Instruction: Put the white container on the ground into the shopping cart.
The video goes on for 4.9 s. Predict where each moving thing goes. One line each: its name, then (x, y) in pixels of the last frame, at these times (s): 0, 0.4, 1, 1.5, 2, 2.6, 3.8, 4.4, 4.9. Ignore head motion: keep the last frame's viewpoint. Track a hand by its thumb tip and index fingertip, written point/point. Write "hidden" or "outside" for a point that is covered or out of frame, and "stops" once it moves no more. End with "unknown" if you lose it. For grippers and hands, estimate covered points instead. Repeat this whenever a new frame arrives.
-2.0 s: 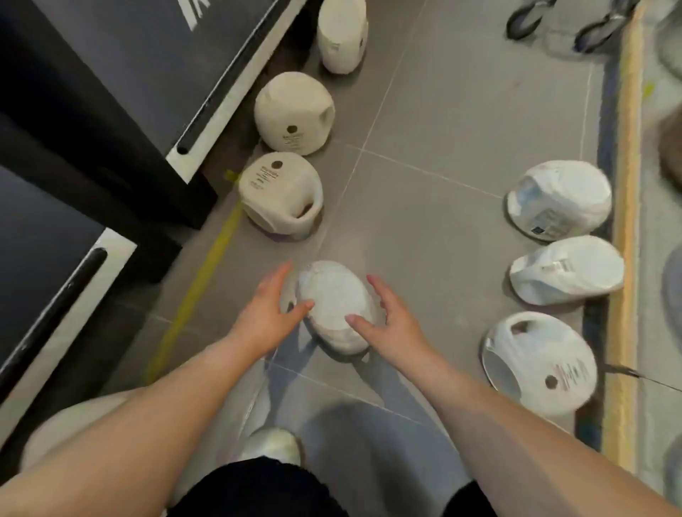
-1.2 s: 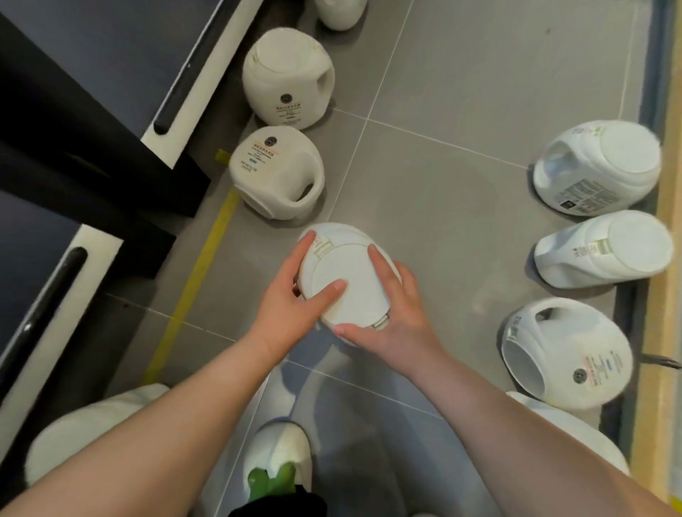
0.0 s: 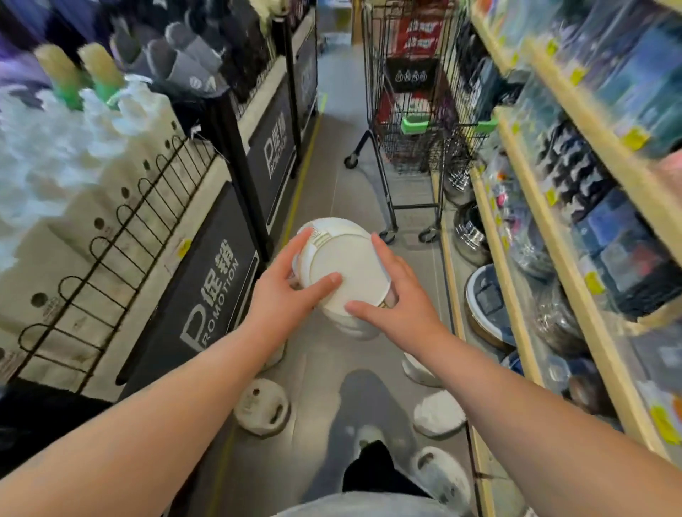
white lidded plastic container: (343, 275) (385, 143) (422, 67) (444, 57) (438, 84) (436, 120) stops
left hand: (339, 274)/(311, 226) (385, 128)/(361, 98) (422, 41)/(413, 27) (446, 30)/(438, 22) (440, 57)/(437, 55) (438, 94)/(433, 96) (452, 51)/(460, 48) (479, 115)/(494, 110) (509, 201)/(526, 205)
right hand: (347, 306)/(373, 234) (390, 152)/(413, 99) (423, 57)/(445, 31) (448, 39)/(463, 22) (440, 60)/(456, 56) (437, 100)/(450, 99) (464, 49)/(475, 52) (487, 124)/(504, 132) (490, 233)/(501, 249)

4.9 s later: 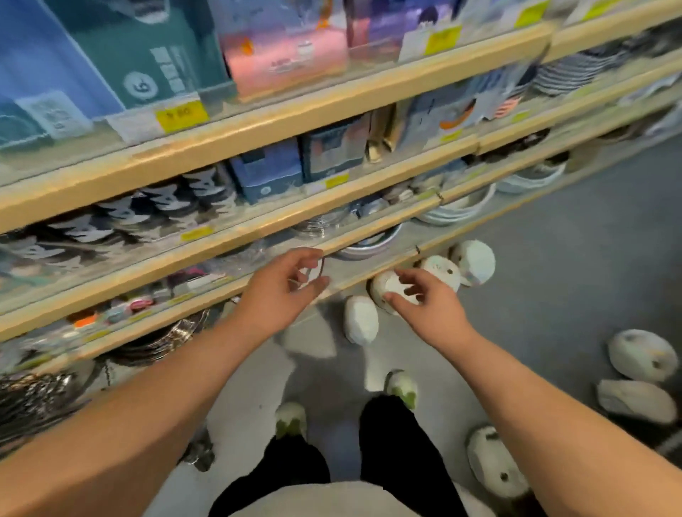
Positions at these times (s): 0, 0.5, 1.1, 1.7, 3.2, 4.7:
white lidded plastic container: (360, 319) (360, 319) (361, 319) (360, 314) outside outside
left hand: (327, 280)/(325, 256) (371, 298)/(360, 280) (375, 339)/(349, 310) (374, 334)/(347, 306) outside outside
right hand: (385, 292)/(394, 273) (411, 283)/(410, 266) (362, 316)/(366, 297) (360, 312)/(364, 290) outside outside

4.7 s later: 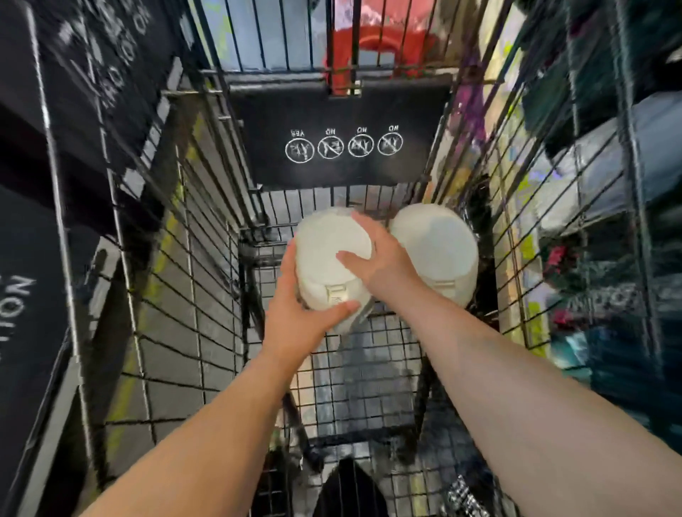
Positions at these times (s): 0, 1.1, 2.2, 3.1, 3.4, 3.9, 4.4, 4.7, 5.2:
white lidded plastic container: (334, 261) (348, 253) stops
left hand: (352, 305)/(296, 241) outside/(344, 371) unknown
right hand: (339, 252)/(352, 216) outside/(548, 436) unknown

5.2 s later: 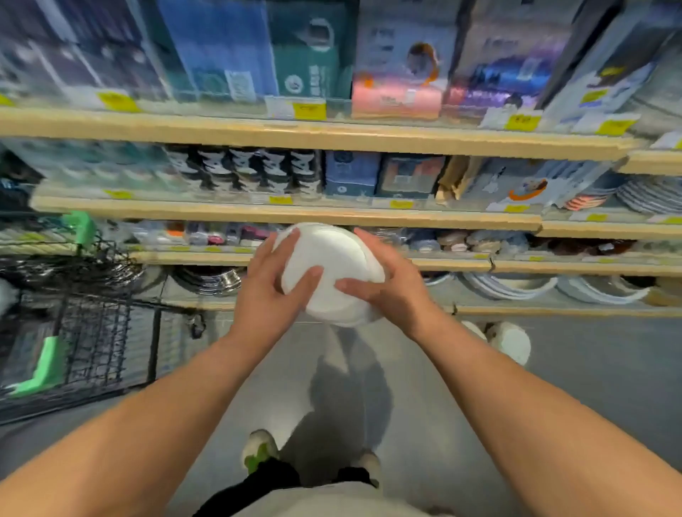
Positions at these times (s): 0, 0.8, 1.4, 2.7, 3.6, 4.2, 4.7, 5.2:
white lidded plastic container: (330, 273) outside outside outside outside stops
left hand: (316, 268)/(297, 228) outside outside outside outside outside (271, 262)/(275, 245) (470, 266)/(477, 256)
right hand: (335, 283)/(351, 230) outside outside outside outside outside (311, 288)/(329, 277) (515, 299)/(527, 298)

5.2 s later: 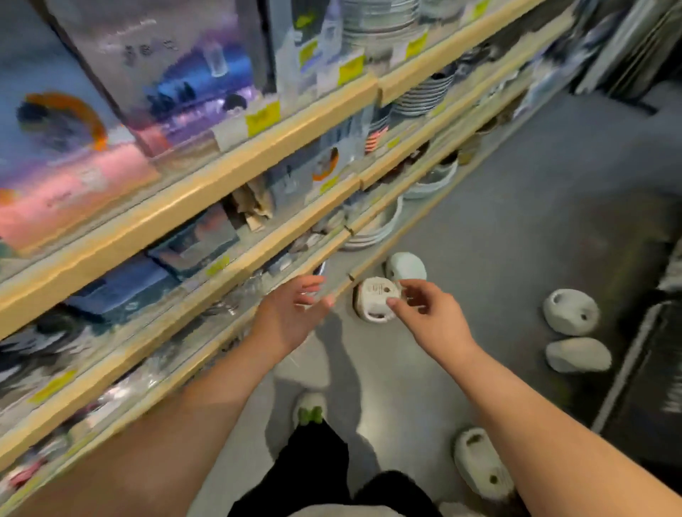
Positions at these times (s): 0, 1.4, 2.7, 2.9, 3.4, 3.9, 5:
white lidded plastic container: (406, 269) (408, 270) (424, 217) (405, 212) (337, 263) outside outside
left hand: (330, 298)/(328, 280) (410, 264)/(399, 249) (428, 204)/(415, 178) (415, 198)/(389, 171) (355, 264)/(290, 257) outside unknown
right hand: (389, 299)/(397, 284) (408, 274)/(423, 259) (441, 209)/(457, 183) (430, 207)/(439, 173) (377, 257)/(341, 198) outside unknown

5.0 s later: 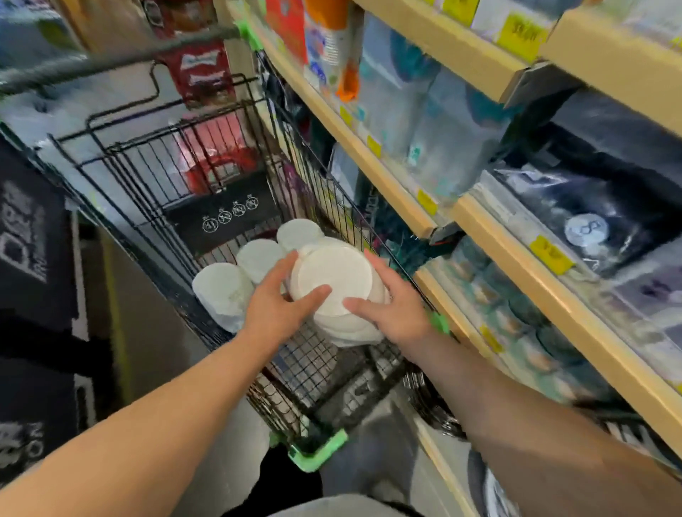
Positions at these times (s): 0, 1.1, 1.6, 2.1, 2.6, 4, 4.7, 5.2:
white lidded plastic container: (338, 290) (349, 300) (346, 292) (341, 285) (341, 285) hidden hidden hidden
left hand: (333, 285)/(297, 250) (340, 281)/(322, 272) (343, 277)/(327, 262) (371, 312)/(379, 282) outside outside outside outside
right hand: (342, 303)/(362, 252) (352, 293)/(361, 269) (355, 284)/(366, 267) (395, 329)/(422, 317) outside outside outside outside

